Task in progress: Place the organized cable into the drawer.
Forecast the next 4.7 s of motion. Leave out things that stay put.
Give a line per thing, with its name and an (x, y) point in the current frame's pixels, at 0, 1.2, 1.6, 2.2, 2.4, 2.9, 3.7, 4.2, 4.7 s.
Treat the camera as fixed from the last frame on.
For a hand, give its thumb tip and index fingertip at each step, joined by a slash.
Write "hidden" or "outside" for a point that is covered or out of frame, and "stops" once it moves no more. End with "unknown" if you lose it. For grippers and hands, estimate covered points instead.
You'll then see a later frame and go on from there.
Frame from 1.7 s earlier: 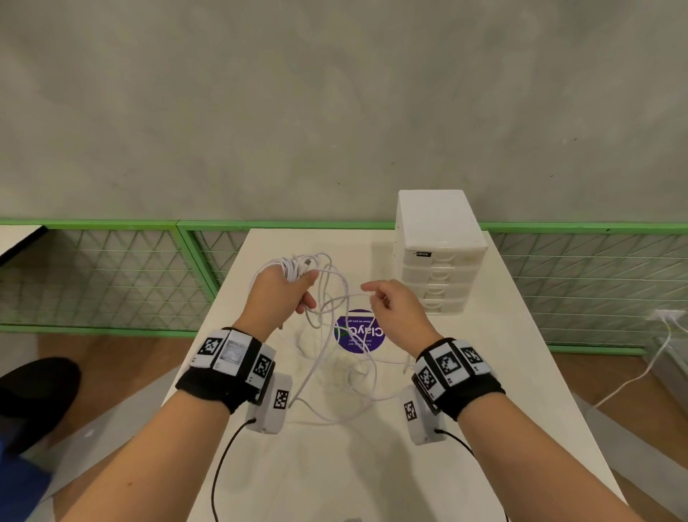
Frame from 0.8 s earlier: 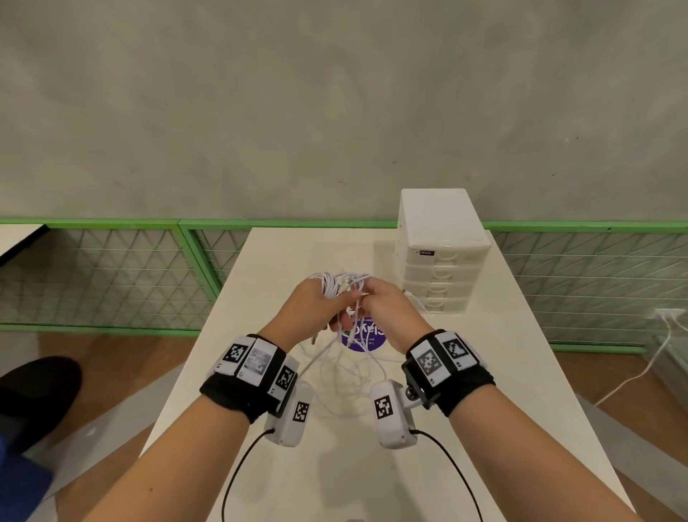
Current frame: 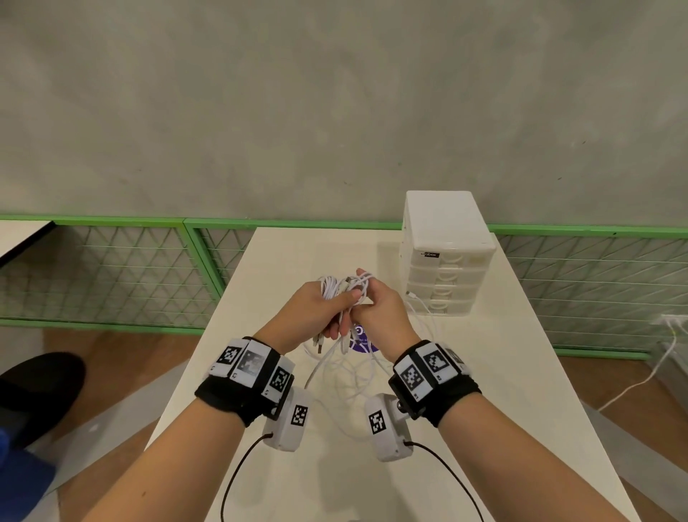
bundle of white charging cables: (344, 286) (338, 282) (344, 270) (318, 241) (326, 252) (341, 270) (342, 271) (338, 270) (330, 269)
left hand: (359, 288)/(346, 324) (345, 273)/(345, 295) (356, 264)/(350, 300) (322, 229)/(329, 245) (335, 245)/(328, 271) (353, 267)/(330, 296) (361, 271)/(344, 293) (350, 268)/(339, 285) (342, 263)/(331, 280)
right hand: (350, 309)/(345, 280) (357, 306)/(355, 296) (358, 292)/(343, 297) (364, 301)/(345, 340) (354, 294)/(342, 309) (363, 284)/(370, 291) (375, 298)/(358, 283) (384, 293)/(371, 286) (389, 298)/(391, 303)

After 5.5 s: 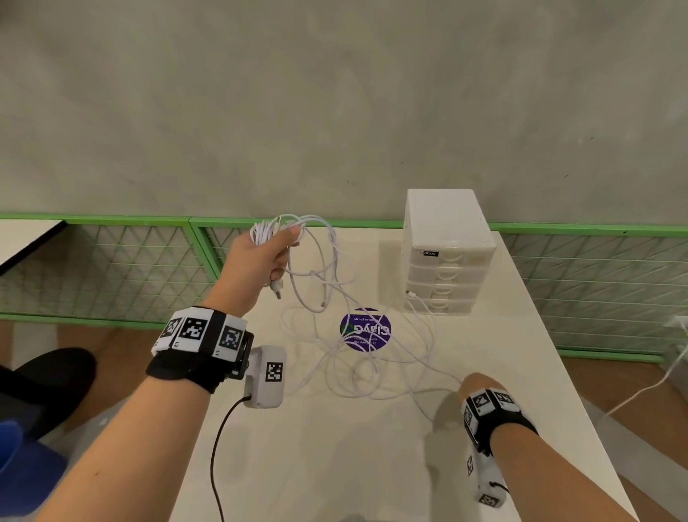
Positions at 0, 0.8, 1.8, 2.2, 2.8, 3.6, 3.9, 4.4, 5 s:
bundle of white charging cables: (298, 242) (282, 235) (321, 279) (320, 272) (306, 239) (273, 237) (283, 242) (321, 255) (326, 263)
left hand: (296, 229)/(294, 245) (278, 216)/(274, 235) (328, 271)/(320, 289) (326, 268)/(319, 287) (312, 237)/(314, 254) (276, 231)/(274, 243) (288, 241)/(288, 255) (325, 250)/(337, 261) (336, 265)/(344, 273)
right hand: (467, 409)/(467, 383) (419, 368)/(428, 385) (402, 293)/(404, 308) (415, 284)/(404, 300) (371, 273)/(379, 296) (450, 326)/(486, 287) (417, 328)/(415, 337) (393, 258)/(398, 253) (371, 278)/(362, 276)

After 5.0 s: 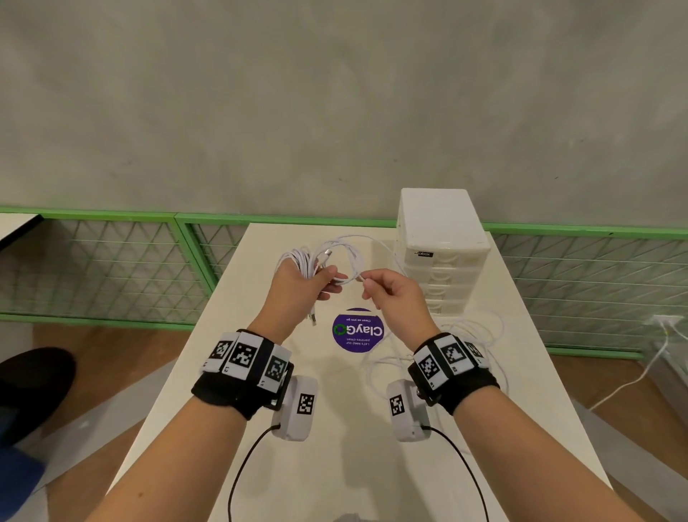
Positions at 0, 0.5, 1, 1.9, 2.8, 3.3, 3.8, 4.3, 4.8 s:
bundle of white charging cables: (320, 264) (334, 269) (331, 267) (327, 270) (331, 274) (323, 278) (311, 282) (304, 283) (319, 281)
left hand: (331, 266)/(339, 274) (344, 275)/(349, 282) (338, 261)/(347, 270) (340, 257)/(332, 275) (354, 271)/(338, 285) (351, 293)/(318, 295) (341, 288)/(306, 289) (316, 267)/(302, 289) (334, 267)/(318, 292)
right hand: (367, 280)/(358, 277) (366, 278)/(361, 265) (375, 269)/(364, 256) (359, 279)/(357, 282) (366, 273)/(362, 278) (352, 298)/(354, 277) (348, 324)/(351, 311) (407, 285)/(406, 287) (377, 281)/(366, 272)

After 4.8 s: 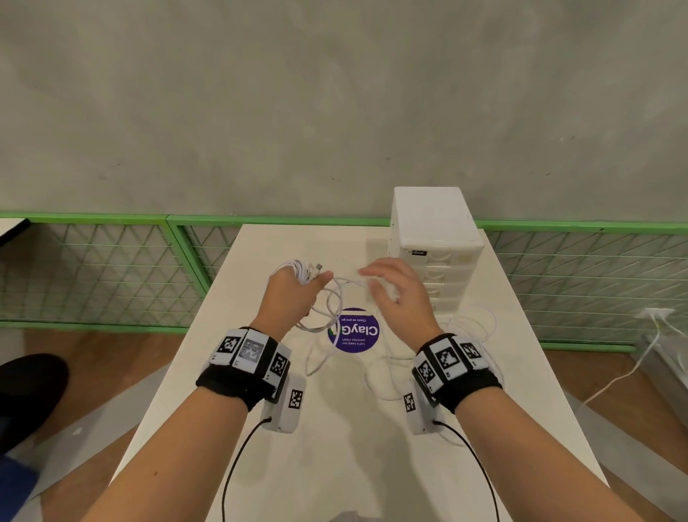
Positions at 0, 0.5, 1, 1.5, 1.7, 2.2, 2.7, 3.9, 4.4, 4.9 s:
bundle of white charging cables: (313, 282) (286, 274) (295, 271) (278, 269) (278, 268) (306, 270) (266, 259) (291, 259) (274, 244) (288, 256)
left hand: (328, 268)/(311, 293) (304, 260)/(276, 278) (312, 255)/(298, 277) (293, 248)/(271, 271) (297, 252)/(280, 279) (334, 255)/(317, 281) (286, 238)/(270, 265) (312, 236)/(302, 267) (295, 221)/(291, 244) (304, 232)/(300, 261)
right hand: (371, 281)/(360, 272) (377, 314)/(378, 310) (409, 309)/(391, 290) (404, 298)/(403, 305) (435, 328)/(436, 333) (342, 310)/(348, 326) (437, 363)/(434, 371) (407, 296)/(403, 270) (374, 315)/(363, 309) (394, 308)/(399, 282)

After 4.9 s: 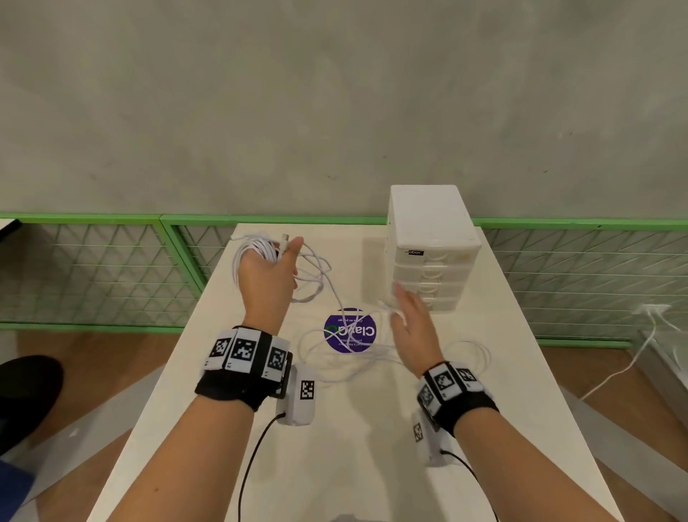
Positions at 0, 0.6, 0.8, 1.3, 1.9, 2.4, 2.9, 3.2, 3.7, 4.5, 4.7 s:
bundle of white charging cables: (282, 258) (286, 269) (293, 270) (289, 281) (302, 281) (320, 299) (325, 280) (325, 276) (326, 263) (343, 256) (323, 236)
left hand: (298, 234)/(294, 264) (306, 248)/(300, 279) (313, 251)/(294, 281) (307, 258)/(292, 292) (313, 265)/(320, 278) (345, 298)/(327, 321) (335, 278)/(330, 296) (336, 276)/(330, 296) (339, 255)/(331, 281) (338, 214)/(355, 254) (306, 187)/(331, 213)
right hand: (391, 310)/(396, 283) (387, 324)/(380, 325) (372, 311)/(357, 307) (398, 298)/(383, 296) (358, 298)/(363, 286) (393, 268)/(385, 258) (382, 269)/(361, 280) (358, 287)/(363, 267) (365, 283)/(363, 243) (338, 288)/(337, 300) (325, 312)/(323, 322)

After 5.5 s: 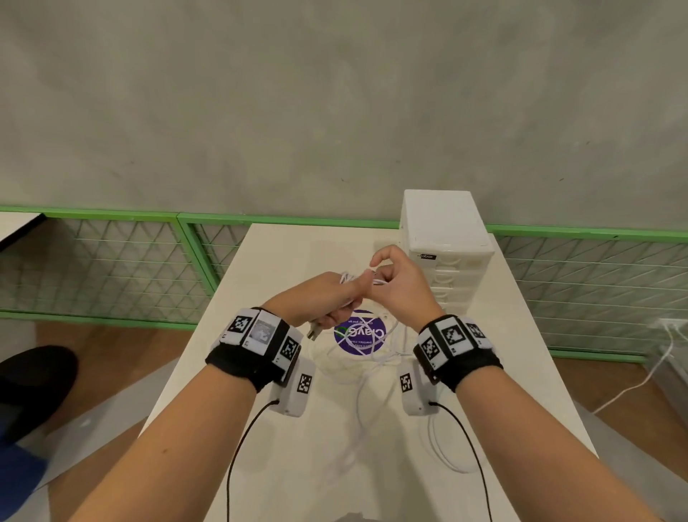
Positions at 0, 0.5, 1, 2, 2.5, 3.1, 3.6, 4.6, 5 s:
bundle of white charging cables: (346, 285) (344, 287) (320, 224) (339, 279) (344, 284) (347, 277) (339, 276) (351, 272) (330, 240)
left hand: (374, 272)/(350, 304) (365, 262)/(351, 291) (310, 182)/(333, 209) (360, 268)/(343, 290) (364, 270)/(344, 293) (355, 237)/(359, 264) (353, 239)/(365, 259) (348, 221)/(356, 265) (322, 186)/(331, 233)
right hand: (353, 287)/(368, 268) (365, 266)/(352, 275) (332, 313)/(321, 326) (339, 325)/(335, 273) (347, 286)/(332, 285) (371, 269)/(372, 279) (367, 277)/(355, 245) (370, 274)/(364, 290) (379, 300)/(372, 313)

